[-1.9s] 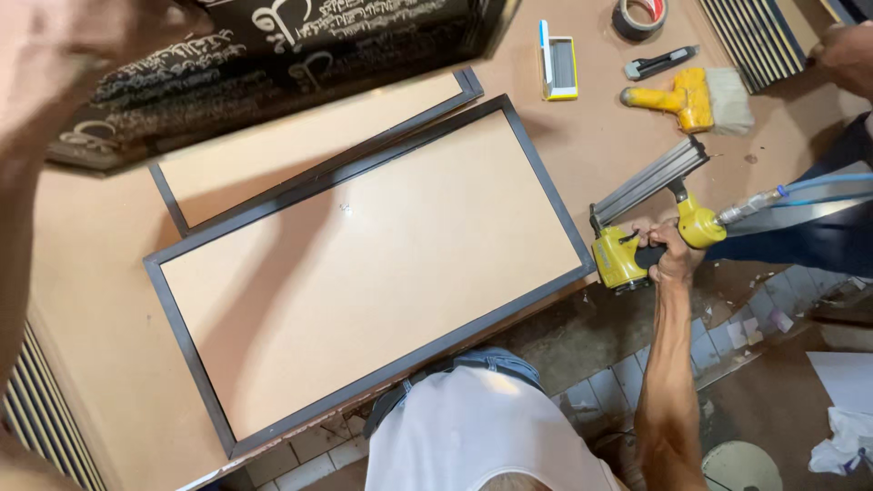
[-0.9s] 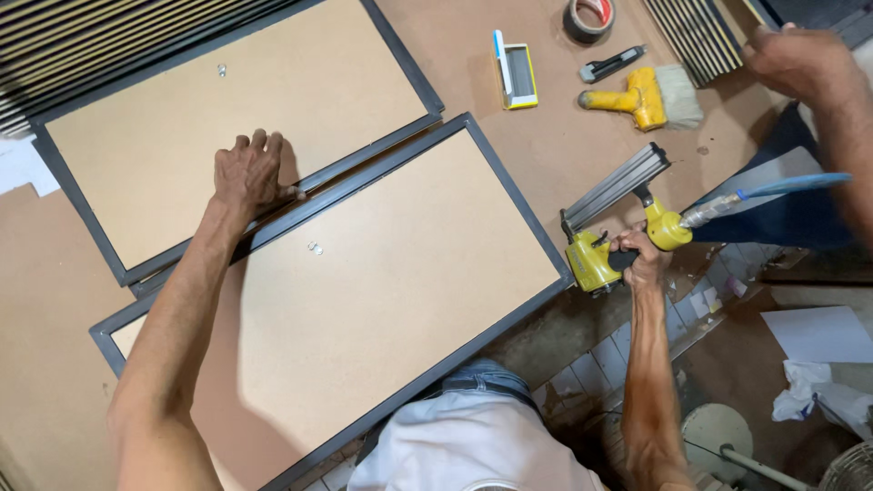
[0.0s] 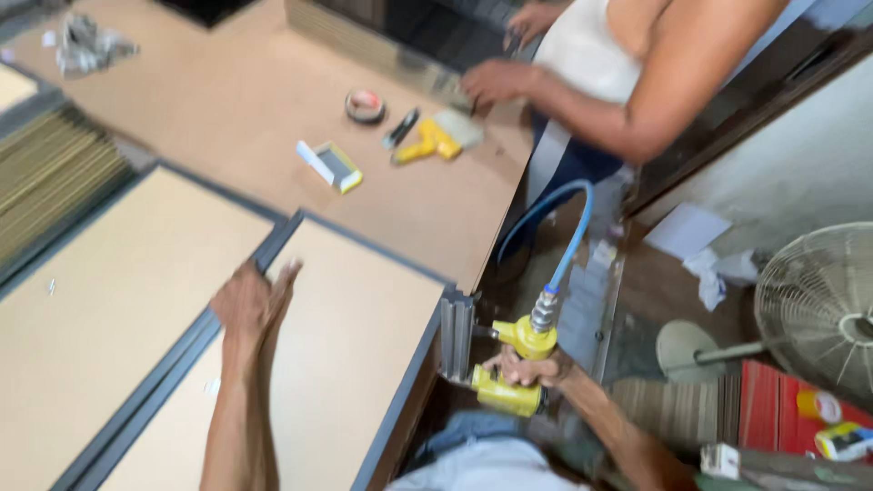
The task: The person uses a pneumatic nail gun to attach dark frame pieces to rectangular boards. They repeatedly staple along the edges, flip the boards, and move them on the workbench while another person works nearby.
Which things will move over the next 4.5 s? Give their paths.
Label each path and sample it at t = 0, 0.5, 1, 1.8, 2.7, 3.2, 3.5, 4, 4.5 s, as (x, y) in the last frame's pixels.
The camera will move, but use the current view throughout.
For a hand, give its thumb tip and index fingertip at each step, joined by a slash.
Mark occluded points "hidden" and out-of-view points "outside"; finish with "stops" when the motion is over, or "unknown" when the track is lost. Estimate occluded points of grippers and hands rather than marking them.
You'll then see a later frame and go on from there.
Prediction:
yellow pneumatic nail gun: (505, 357) (468, 410) (465, 400) (503, 341) (354, 318) (346, 319) (346, 321) (295, 303) (271, 288)
left hand: (297, 263)/(260, 272) (312, 270)/(263, 282) (324, 275)/(267, 268) (276, 266)/(249, 277) (360, 390)/(341, 356) (355, 386)/(329, 346) (348, 386)/(326, 351) (309, 369)/(279, 342) (282, 360)/(260, 332)
right hand: (513, 371)/(519, 365) (476, 426)/(486, 422) (481, 413)/(488, 412) (534, 371)/(518, 350) (325, 338)/(330, 319) (330, 340)/(348, 304) (332, 337)/(346, 301) (278, 329)/(301, 287) (253, 310)/(276, 264)

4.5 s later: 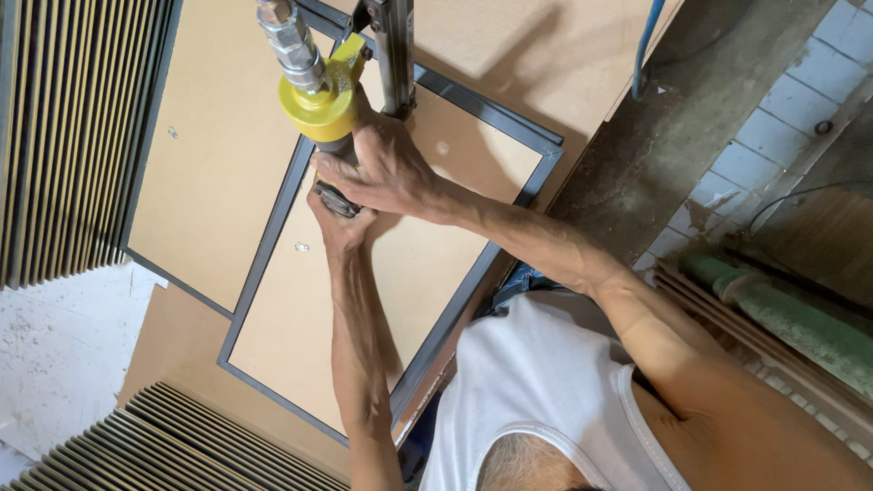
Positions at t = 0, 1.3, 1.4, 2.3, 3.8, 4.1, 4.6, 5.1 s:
yellow pneumatic nail gun: (341, 120) (631, 240) (613, 239) (449, 93) (368, 103) (350, 188) (294, 255) (312, 255)
dark-framed rectangular board: (382, 259) (394, 240) (394, 239) (410, 271) (397, 280) (398, 281) (388, 282) (393, 275)
left hand: (375, 199)/(350, 165) (309, 249)/(275, 253) (312, 245)/(279, 250) (319, 245)/(301, 250) (310, 249)/(300, 261) (305, 266)/(294, 271) (294, 272)/(291, 269) (291, 264)/(293, 263)
right hand: (320, 161)/(331, 94) (658, 256)/(657, 256) (632, 254)/(634, 252) (476, 113)/(468, 96) (386, 114)/(367, 95) (369, 204)/(360, 193) (315, 270)/(293, 253) (338, 271)/(315, 259)

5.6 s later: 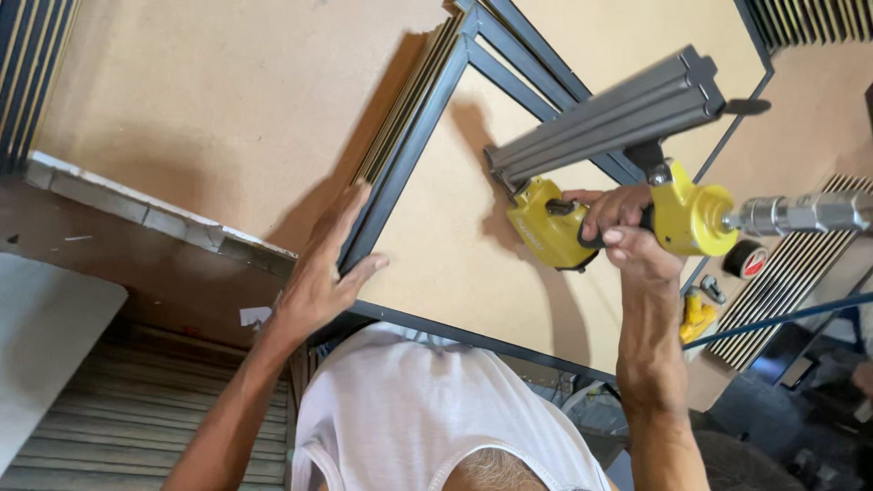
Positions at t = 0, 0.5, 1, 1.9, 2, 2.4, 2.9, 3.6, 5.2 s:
yellow pneumatic nail gun: (617, 191) (614, 110) (565, 202) (741, 155) (730, 152) (712, 151) (655, 281) (594, 323) (671, 396)
dark-framed rectangular board: (505, 232) (503, 234) (477, 247) (504, 239) (525, 245) (545, 251) (520, 249) (469, 241) (601, 314)
left hand: (390, 256)/(366, 180) (372, 264)/(366, 225) (377, 259)/(372, 218) (372, 195)/(362, 163) (378, 211)/(352, 173) (421, 279)/(419, 208) (428, 293)/(422, 221) (446, 301)/(436, 230) (505, 330)/(518, 294)
right hand: (615, 238)/(630, 226) (606, 167)/(638, 156) (551, 263)/(581, 254) (739, 179)/(752, 184) (723, 165)/(736, 178) (733, 159)/(734, 166) (709, 346)/(688, 342) (627, 369)/(634, 350) (675, 428)/(692, 422)

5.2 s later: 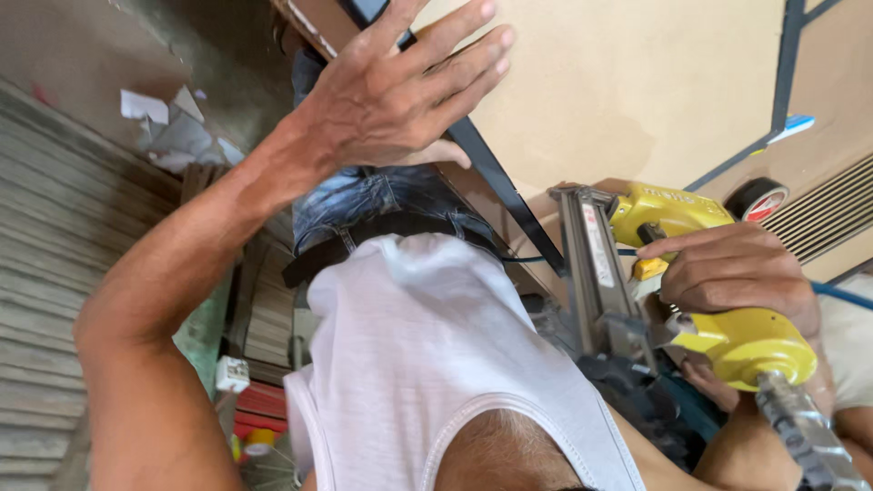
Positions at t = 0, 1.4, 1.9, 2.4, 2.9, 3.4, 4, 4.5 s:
yellow pneumatic nail gun: (668, 286) (602, 293) (601, 307) (604, 313) (604, 295) (592, 278) (593, 276) (599, 291)
dark-framed rectangular board: (628, 89) hidden hidden outside outside outside outside outside
right hand: (655, 333)/(683, 332) (599, 305)/(600, 308) (614, 311)/(608, 314) (619, 315)/(613, 318) (608, 292)/(610, 293) (588, 272)/(599, 273) (590, 274)/(611, 274) (596, 293)/(617, 295)

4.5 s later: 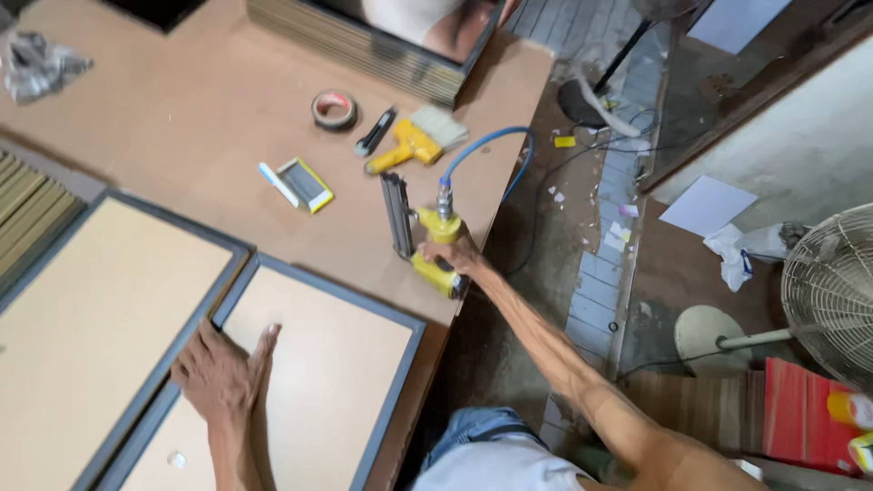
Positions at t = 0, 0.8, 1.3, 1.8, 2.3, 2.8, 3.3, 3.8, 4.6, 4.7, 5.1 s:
yellow pneumatic nail gun: (427, 243) (439, 436) (484, 387) (465, 377) (486, 370) (389, 352) (316, 359) (309, 352) (297, 352) (268, 342) (221, 312)
left hand: (277, 330)/(204, 319) (288, 309)/(210, 300) (285, 300)/(213, 296) (294, 309)/(217, 287) (369, 378)/(314, 300) (306, 353)/(290, 315) (351, 435)/(312, 393) (309, 427)/(294, 399) (299, 417)/(282, 395) (283, 408)/(264, 383) (241, 397)/(221, 353)
right hand: (428, 249)/(425, 221) (446, 442)/(450, 429) (481, 394)/(484, 385) (465, 374)/(470, 366) (483, 375)/(489, 366) (384, 361)/(375, 344) (266, 398)/(278, 370) (283, 381)/(294, 349) (268, 385)/(285, 339) (246, 377)/(266, 332) (191, 351)/(219, 308)

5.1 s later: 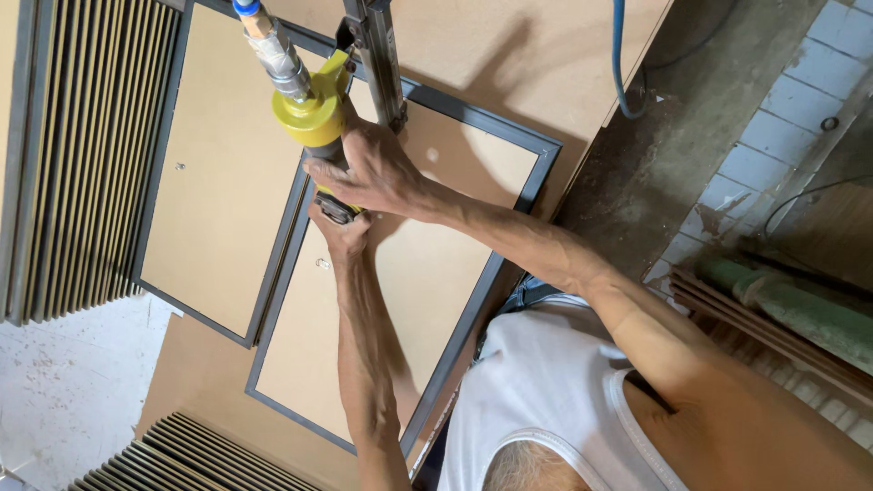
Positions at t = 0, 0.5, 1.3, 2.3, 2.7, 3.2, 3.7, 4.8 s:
yellow pneumatic nail gun: (330, 125) (366, 139) (591, 230) (443, 127) (397, 157) (397, 151) (395, 145) (407, 135)
dark-framed rectangular board: (396, 273) (396, 273) (396, 273) (375, 297) (389, 272) (393, 248) (389, 252) (385, 242)
left hand: (367, 210)/(342, 166) (413, 223)/(374, 181) (355, 196)/(308, 196) (320, 192)/(311, 206) (321, 190)/(315, 210) (321, 188)/(312, 209) (327, 185)/(316, 201) (328, 185)/(314, 199)
right hand: (312, 168)/(327, 121) (343, 179)/(352, 126) (610, 236)/(612, 229) (455, 142)/(455, 135) (394, 175)/(403, 163) (398, 180)/(401, 165) (389, 156)/(381, 135) (411, 146)/(410, 139)

